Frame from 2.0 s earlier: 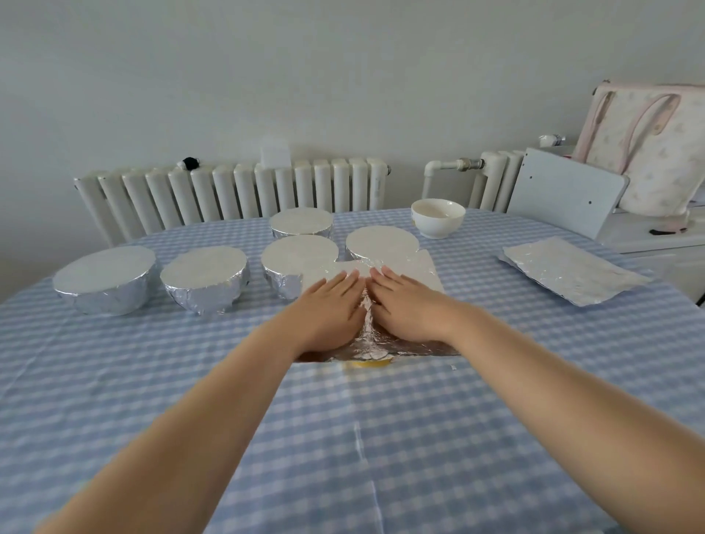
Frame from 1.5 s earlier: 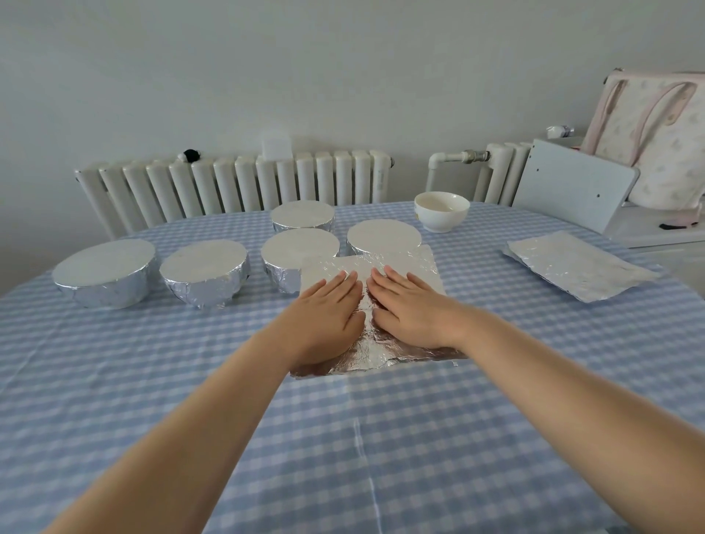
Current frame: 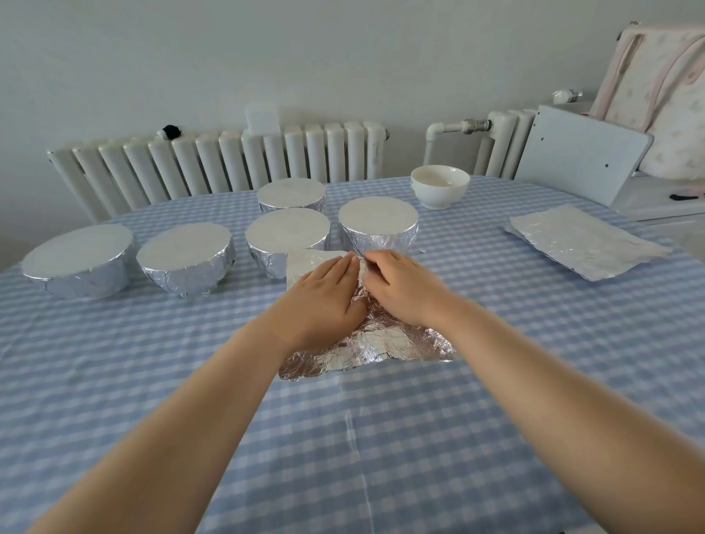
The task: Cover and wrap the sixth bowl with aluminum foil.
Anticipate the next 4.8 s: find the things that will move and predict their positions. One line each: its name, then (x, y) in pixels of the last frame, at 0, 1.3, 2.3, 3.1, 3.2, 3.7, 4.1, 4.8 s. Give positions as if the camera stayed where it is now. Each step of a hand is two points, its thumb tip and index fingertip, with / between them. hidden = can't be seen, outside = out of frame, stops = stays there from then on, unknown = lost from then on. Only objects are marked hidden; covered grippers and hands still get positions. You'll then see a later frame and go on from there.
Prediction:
left hand: (363, 293)/(356, 252) (385, 343)/(356, 252) (367, 350)/(314, 265) (372, 287)/(374, 261) (372, 287)/(376, 263) (373, 287)/(377, 265) (372, 294)/(377, 266) (369, 291)/(367, 265)
right hand: (365, 270)/(363, 251) (378, 328)/(380, 251) (375, 356)/(395, 261) (361, 354)/(395, 263) (383, 309)/(404, 261) (413, 283)/(399, 267) (410, 289)/(392, 281) (415, 271)/(399, 299)

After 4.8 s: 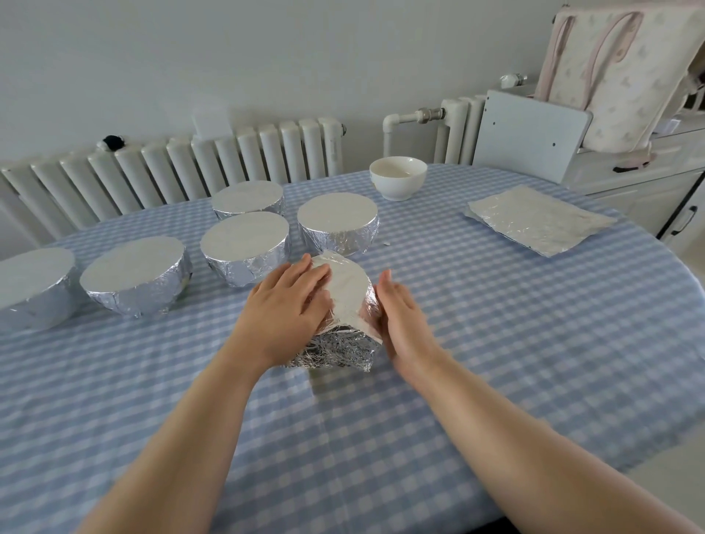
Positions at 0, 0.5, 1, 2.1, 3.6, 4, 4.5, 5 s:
left hand: (328, 290)/(327, 263) (310, 289)/(314, 263) (323, 287)/(327, 260) (343, 287)/(334, 264) (375, 319)/(333, 265) (350, 290)/(327, 266) (334, 304)/(287, 262) (338, 304)/(283, 260)
right hand: (373, 265)/(361, 294) (352, 270)/(356, 280) (368, 279)/(370, 289) (376, 289)/(375, 307) (380, 297)/(376, 298) (366, 286)/(375, 300) (372, 269)/(373, 280) (379, 271)/(368, 292)

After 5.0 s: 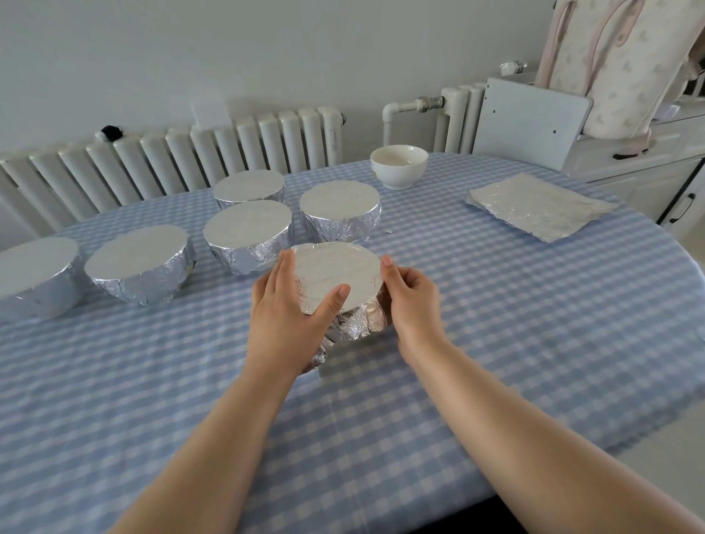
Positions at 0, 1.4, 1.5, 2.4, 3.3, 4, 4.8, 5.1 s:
left hand: (345, 286)/(288, 246) (341, 286)/(289, 248) (342, 286)/(290, 248) (345, 286)/(287, 248) (348, 285)/(287, 250) (348, 285)/(288, 250) (310, 274)/(279, 240) (318, 282)/(294, 244)
right hand: (383, 256)/(373, 277) (390, 258)/(383, 259) (404, 254)/(390, 264) (387, 262)/(382, 279) (381, 274)/(375, 273) (373, 263)/(369, 282) (359, 261)/(370, 283) (367, 258)/(374, 252)

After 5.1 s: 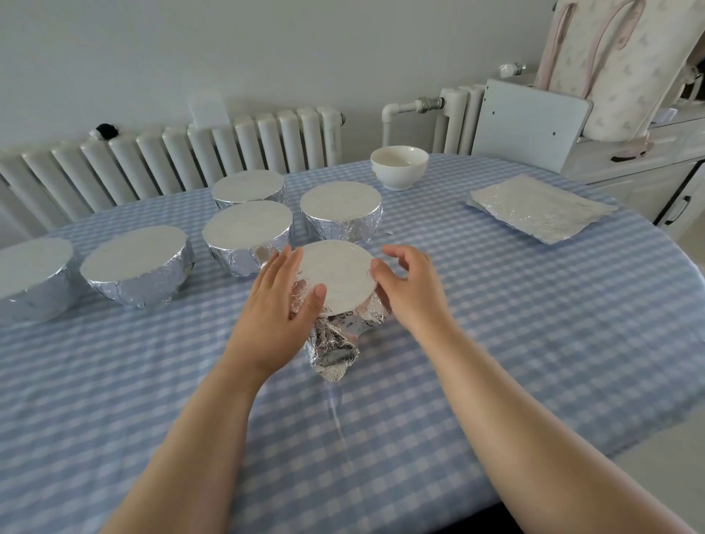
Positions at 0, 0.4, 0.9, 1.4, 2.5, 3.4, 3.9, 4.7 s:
left hand: (322, 285)/(297, 246) (347, 304)/(293, 245) (353, 304)/(292, 245) (350, 305)/(295, 248) (350, 307)/(296, 245) (309, 267)/(272, 259) (310, 281)/(286, 247) (305, 269)/(299, 252)
right hand: (370, 261)/(377, 254) (359, 271)/(365, 261) (377, 274)/(377, 291) (384, 282)/(379, 287) (401, 297)/(388, 294) (360, 262)/(361, 274) (367, 261)/(364, 267) (358, 279)/(363, 254)

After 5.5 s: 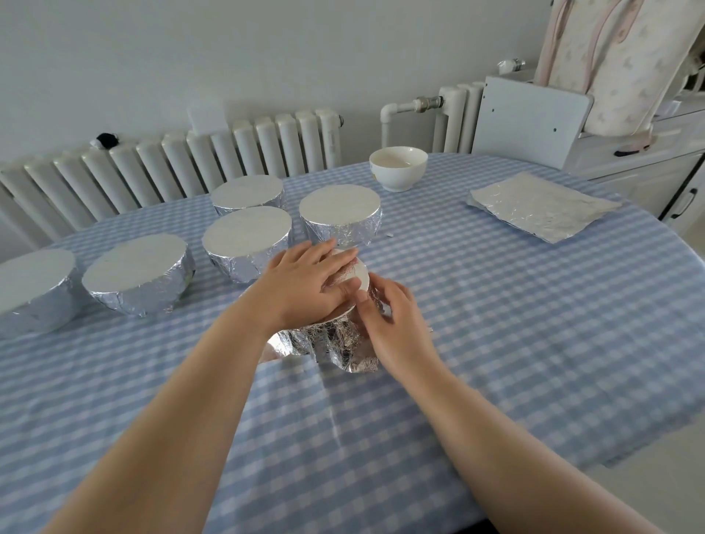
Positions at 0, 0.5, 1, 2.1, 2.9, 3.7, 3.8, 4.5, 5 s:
right hand: (354, 290)/(360, 275) (367, 281)/(367, 291) (374, 280)/(367, 292) (367, 276)/(363, 270) (368, 267)/(361, 269) (367, 275)/(355, 267) (369, 275)/(351, 266) (372, 281)/(352, 294) (349, 282)/(350, 301)

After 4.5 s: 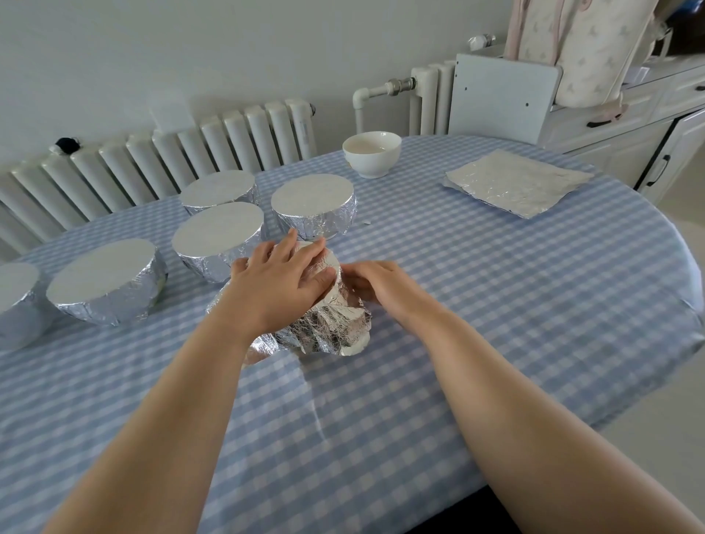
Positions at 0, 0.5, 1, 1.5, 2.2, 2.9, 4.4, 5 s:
left hand: (331, 268)/(323, 235) (329, 268)/(325, 235) (320, 277)/(307, 239) (329, 289)/(295, 245) (327, 288)/(292, 245) (327, 290)/(293, 246) (332, 281)/(288, 247) (334, 272)/(278, 246)
right hand: (347, 270)/(328, 285) (322, 273)/(326, 292) (323, 276)/(323, 290) (332, 263)/(320, 283) (337, 263)/(337, 269) (332, 268)/(337, 271) (327, 278)/(340, 280) (333, 268)/(337, 277)

